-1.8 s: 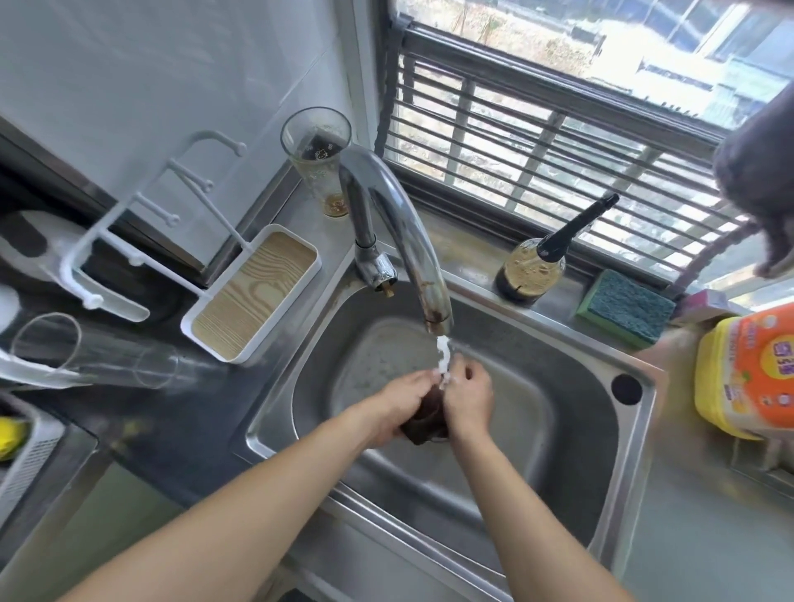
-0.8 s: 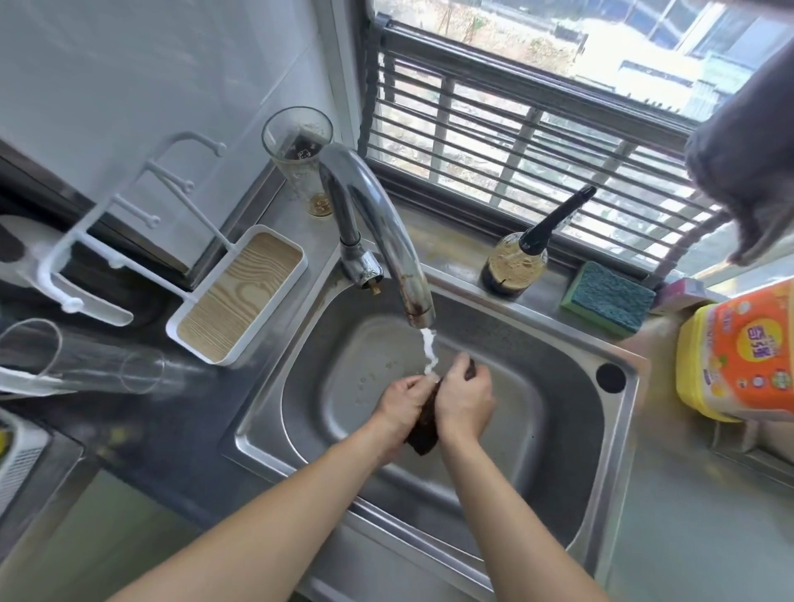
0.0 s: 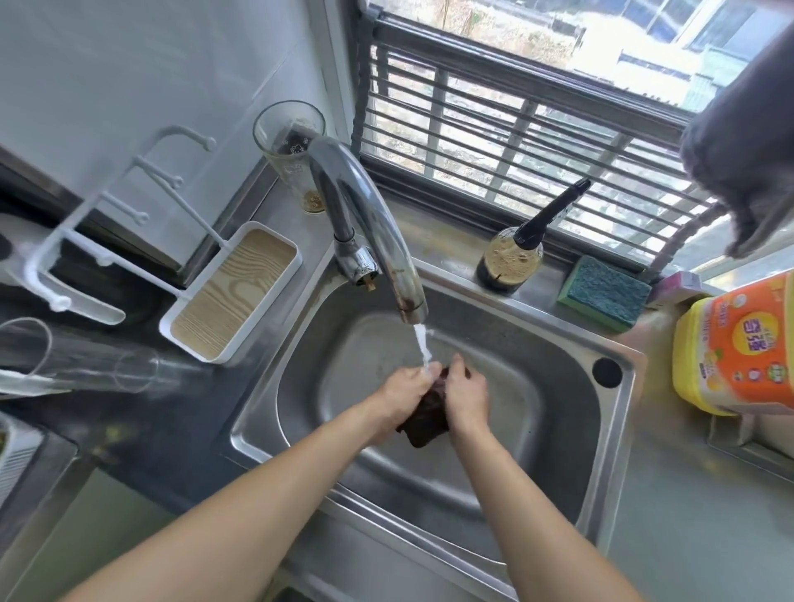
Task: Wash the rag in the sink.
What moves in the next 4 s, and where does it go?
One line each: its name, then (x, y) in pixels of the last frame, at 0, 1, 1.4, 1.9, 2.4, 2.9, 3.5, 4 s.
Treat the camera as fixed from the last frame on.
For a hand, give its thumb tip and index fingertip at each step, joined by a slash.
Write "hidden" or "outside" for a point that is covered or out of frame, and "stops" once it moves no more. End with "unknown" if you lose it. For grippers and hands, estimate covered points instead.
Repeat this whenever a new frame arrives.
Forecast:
dark brown rag: (429, 413) (412, 375) (405, 370) (417, 380) (432, 411) (427, 401) (412, 386) (417, 388)
left hand: (436, 366)/(445, 387) (408, 335)/(415, 361) (400, 340)/(408, 358) (393, 364)/(399, 361) (444, 373)/(444, 390) (423, 365)/(435, 387) (402, 357)/(412, 343) (419, 345)/(415, 355)
right hand: (458, 355)/(442, 374) (408, 365)/(404, 385) (403, 363)/(395, 381) (432, 357)/(445, 348) (475, 352)/(461, 362) (445, 336)/(447, 351) (425, 360)/(406, 365) (445, 363)/(441, 377)

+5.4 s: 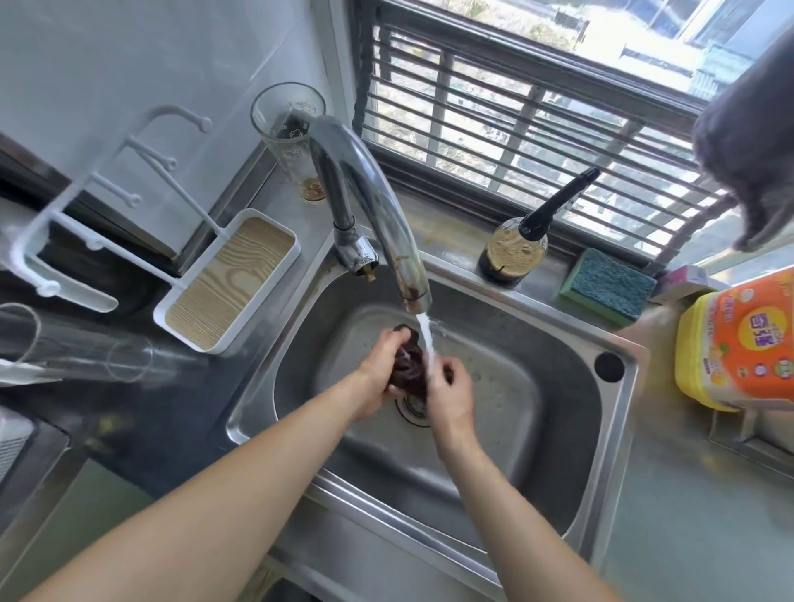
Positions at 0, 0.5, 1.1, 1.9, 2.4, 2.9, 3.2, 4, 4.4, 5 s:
dark brown rag: (408, 366) (406, 386) (419, 402) (430, 400) (422, 395) (420, 399) (404, 407) (415, 376) (432, 397) (416, 372)
left hand: (410, 332)/(413, 343) (409, 326)/(423, 366) (434, 357)/(438, 380) (441, 354)/(444, 387) (414, 368)/(427, 391) (423, 368)/(425, 386) (427, 351)/(429, 374) (398, 331)/(421, 355) (440, 362)/(446, 388) (420, 342)/(424, 364)
right hand: (432, 353)/(424, 371) (427, 357)/(419, 379) (451, 344)/(437, 358) (470, 347)/(452, 361) (457, 343)/(462, 358) (458, 359)/(442, 374) (429, 374)/(426, 393) (438, 366)/(434, 371) (467, 357)/(448, 369) (414, 369)/(408, 390)

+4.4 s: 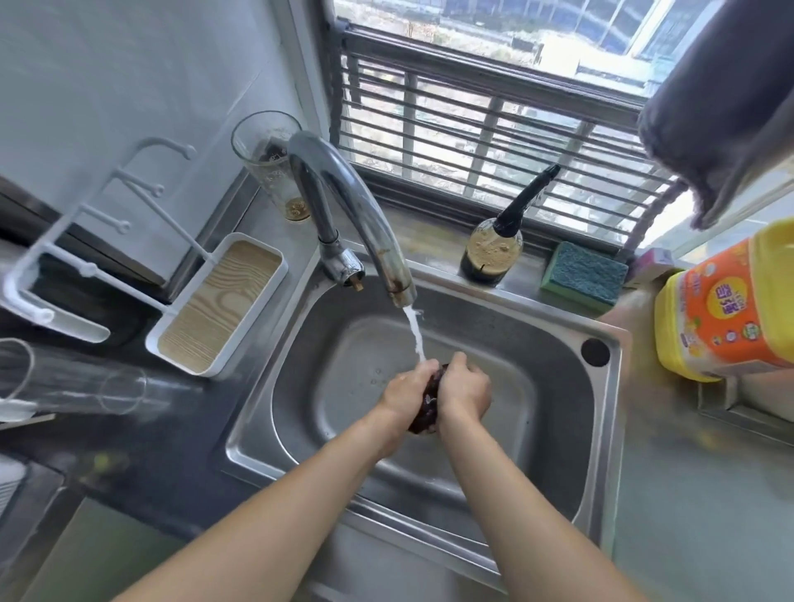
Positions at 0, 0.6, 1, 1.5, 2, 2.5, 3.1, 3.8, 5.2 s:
dark brown rag: (429, 400) (411, 376) (428, 394) (414, 415) (425, 385) (411, 370) (409, 366) (414, 363) (404, 397)
left hand: (433, 364)/(442, 389) (412, 347)/(418, 367) (422, 371)/(429, 393) (430, 359)/(443, 379) (390, 342)/(422, 359) (346, 259)/(375, 281) (375, 304)/(412, 323) (417, 380)/(413, 371) (391, 406)/(388, 405)
right hand: (459, 358)/(442, 371) (408, 372)/(404, 394) (467, 346)/(458, 354) (444, 346)/(430, 368) (420, 356)/(430, 364) (421, 350)/(421, 341) (414, 339)/(425, 323) (419, 393)/(405, 340) (404, 406)/(408, 396)

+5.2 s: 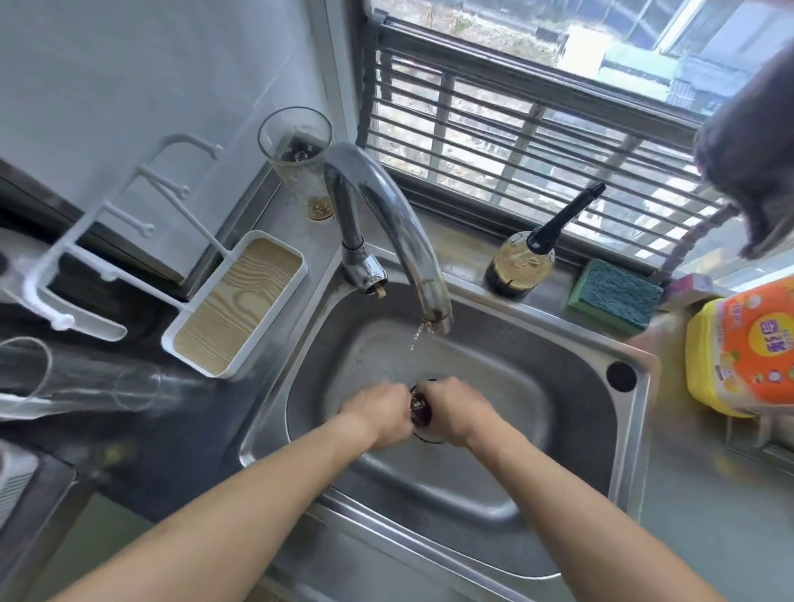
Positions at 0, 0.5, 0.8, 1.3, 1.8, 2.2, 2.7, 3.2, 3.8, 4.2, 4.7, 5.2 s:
dark brown rag: (419, 407) (419, 399) (443, 415) (416, 417) (424, 406) (420, 415) (409, 424) (422, 418) (418, 411) (419, 430) (423, 412) (427, 411)
left hand: (406, 416)/(402, 415) (431, 414)/(411, 415) (419, 400)/(439, 387) (404, 415)/(393, 414) (426, 437)/(410, 421) (402, 403)/(409, 396) (396, 410)/(390, 405) (419, 440)/(402, 442) (404, 423)/(401, 411) (399, 393)/(406, 391) (411, 431)/(393, 437) (421, 431)/(407, 430)
right hand: (418, 417)/(423, 407) (413, 418)/(428, 394) (440, 380)/(416, 399) (414, 446)/(425, 433) (426, 414)/(440, 398) (406, 421)/(415, 420) (400, 470)/(416, 453) (413, 422)/(433, 396) (417, 431)/(423, 408) (397, 457)/(403, 457) (434, 410)/(441, 397) (438, 409)/(446, 400)

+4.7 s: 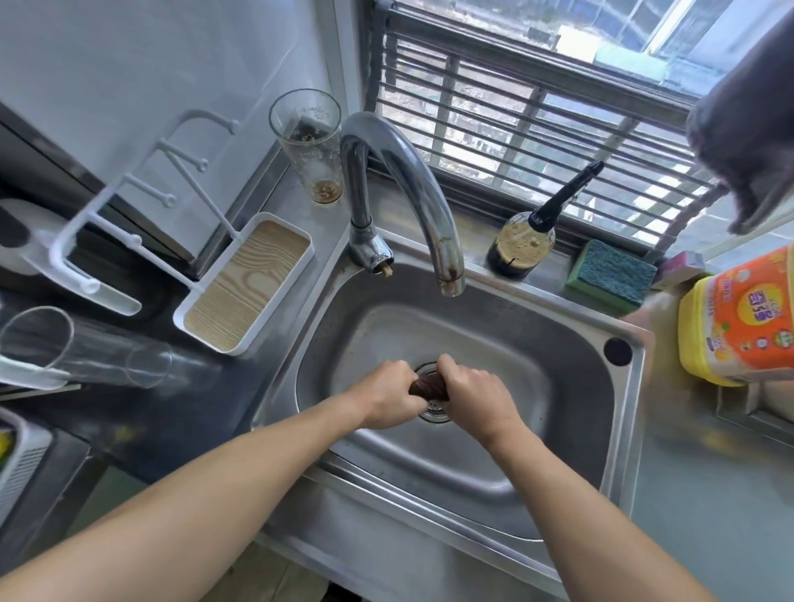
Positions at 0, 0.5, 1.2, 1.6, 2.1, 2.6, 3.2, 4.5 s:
dark brown rag: (428, 387) (432, 386) (421, 371) (436, 370) (437, 350) (448, 373) (461, 366) (450, 364)
left hand: (417, 405)/(401, 410) (426, 405)/(414, 403) (410, 355)/(428, 372) (400, 378)/(407, 379) (426, 350)/(438, 339) (410, 347)/(425, 350) (382, 345)/(367, 318) (401, 322)/(399, 336)
right hand: (439, 386)/(445, 374) (442, 385)/(450, 377) (433, 382)/(425, 382) (480, 358)/(465, 354) (441, 343)/(444, 336) (532, 345)/(524, 347) (566, 344)/(549, 359) (524, 340)/(521, 351)

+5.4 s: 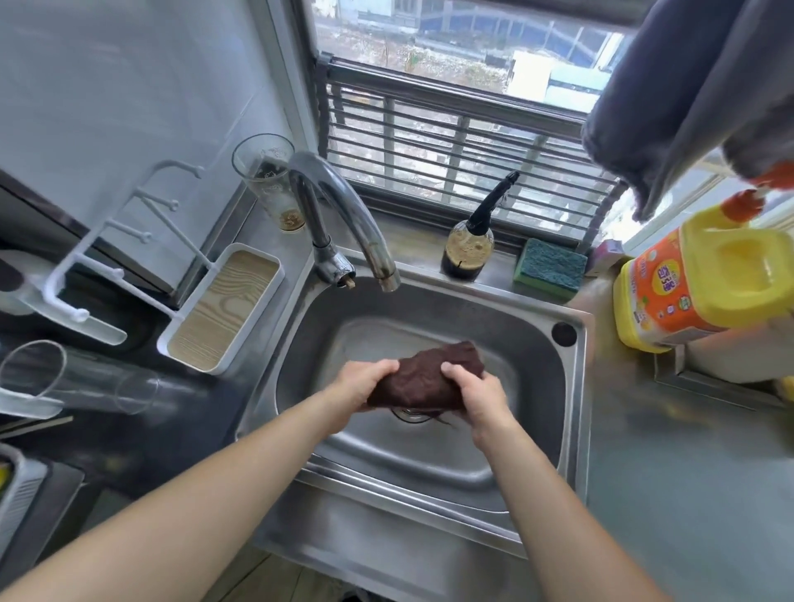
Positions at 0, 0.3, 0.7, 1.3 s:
dark brown rag: (424, 379) (494, 365) (662, 422) (655, 417)
left hand: (401, 363)/(401, 375) (451, 335)/(440, 361) (590, 410)/(581, 408) (632, 436)/(630, 390)
right hand: (442, 354)/(441, 367) (552, 341)/(549, 367) (739, 432)/(749, 447) (648, 437)/(661, 397)

